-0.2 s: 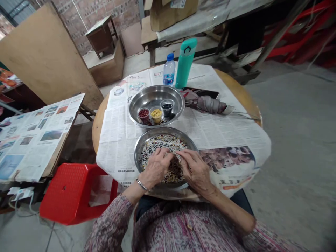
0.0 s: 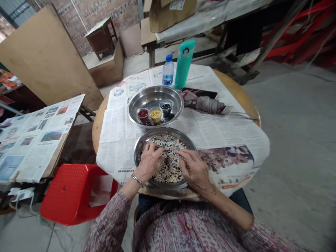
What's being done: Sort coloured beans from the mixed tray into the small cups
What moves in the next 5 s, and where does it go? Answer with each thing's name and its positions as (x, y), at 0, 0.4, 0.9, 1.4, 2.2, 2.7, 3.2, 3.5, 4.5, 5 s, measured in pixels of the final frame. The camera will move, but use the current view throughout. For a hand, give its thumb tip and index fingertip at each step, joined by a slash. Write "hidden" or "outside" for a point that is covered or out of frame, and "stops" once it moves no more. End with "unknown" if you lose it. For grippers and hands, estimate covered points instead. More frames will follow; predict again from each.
left hand: (163, 157)/(165, 150) (160, 164)/(165, 164) (174, 155)/(177, 152) (167, 178)/(160, 155) (169, 147)/(171, 145) (176, 177)/(177, 169) (155, 154)/(160, 153) (176, 158)/(178, 147) (149, 167)/(153, 167) (145, 167)/(149, 162)
right hand: (182, 159)/(174, 152) (183, 159)/(176, 151) (183, 158)/(177, 149) (181, 159)/(176, 150) (184, 159)/(178, 149) (183, 159)/(177, 150) (183, 159)/(177, 150) (183, 159)/(178, 150) (169, 159)/(167, 152) (154, 169)/(150, 170)

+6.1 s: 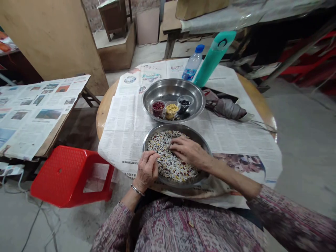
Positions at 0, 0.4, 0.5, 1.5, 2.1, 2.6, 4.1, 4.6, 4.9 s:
right hand: (172, 150)/(168, 151) (154, 149)/(151, 143) (156, 165)/(152, 160) (176, 151)/(169, 150) (159, 160)/(155, 162) (165, 141)/(161, 137) (192, 145)/(184, 143) (191, 159)/(185, 163) (192, 164)/(181, 170)

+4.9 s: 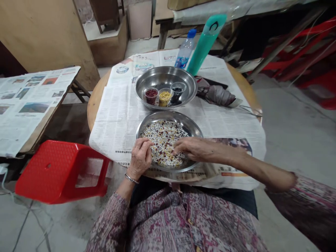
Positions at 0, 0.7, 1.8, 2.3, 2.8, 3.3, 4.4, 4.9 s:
right hand: (185, 149)/(175, 155) (171, 149)/(159, 149) (162, 144)/(160, 142) (149, 141)/(147, 139) (166, 139)/(161, 141) (152, 141)/(150, 141) (149, 150)/(144, 136) (156, 140)/(154, 125)

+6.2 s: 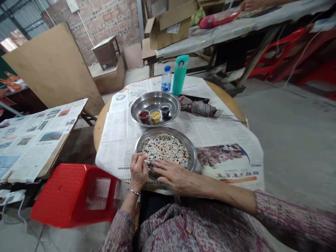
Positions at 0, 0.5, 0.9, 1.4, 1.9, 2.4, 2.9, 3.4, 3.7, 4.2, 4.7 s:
left hand: (142, 159)/(148, 159) (144, 159)/(149, 158) (160, 170)/(162, 165) (169, 148)/(170, 144) (184, 152)/(183, 147) (172, 159)/(173, 149) (176, 154)/(176, 141) (179, 169)/(173, 147) (180, 160)/(175, 142) (182, 160)/(175, 143) (165, 160)/(165, 150)
right hand: (158, 178)/(152, 169) (160, 169)/(153, 163) (174, 159)/(168, 159) (181, 148)/(170, 141) (189, 143)/(182, 137) (186, 144)/(181, 139) (187, 145)/(180, 140) (181, 148)/(174, 144) stops

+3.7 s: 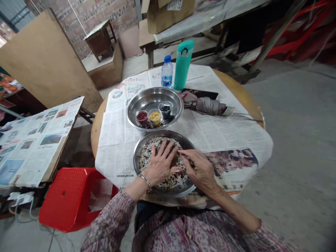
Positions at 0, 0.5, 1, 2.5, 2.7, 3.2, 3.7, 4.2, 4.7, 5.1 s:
left hand: (182, 169)/(176, 148) (184, 169)/(177, 149) (165, 170)/(166, 159) (165, 160)/(167, 161) (165, 163)/(167, 163) (172, 159)/(175, 156) (158, 173)/(159, 165) (163, 160)/(162, 151) (159, 164)/(165, 164) (157, 166)/(158, 163)
right hand: (184, 157)/(177, 152) (184, 157)/(177, 152) (182, 158)/(176, 153) (182, 156)/(176, 153) (183, 156)/(176, 153) (183, 156)/(176, 154) (167, 174)/(164, 170) (169, 155)/(165, 150) (172, 158)/(166, 159) (170, 162)/(166, 162)

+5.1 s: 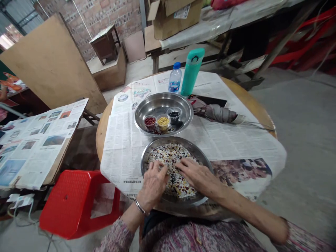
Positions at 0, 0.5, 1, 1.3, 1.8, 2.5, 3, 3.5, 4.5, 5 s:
left hand: (166, 173)/(168, 170) (166, 176)/(169, 175) (166, 177)/(170, 176) (165, 177)/(169, 175) (159, 173)/(166, 169) (157, 175)/(166, 169) (152, 172)/(155, 165) (158, 172)/(163, 165) (165, 174)/(169, 168) (166, 174)/(167, 175)
right hand: (180, 169)/(175, 168) (164, 124)/(161, 125) (161, 122)/(159, 123) (161, 123)/(159, 126) (170, 166)/(167, 168) (189, 182)/(192, 187) (160, 186)/(157, 183) (175, 168)/(168, 166) (180, 185)/(172, 186) (175, 119)/(173, 120)

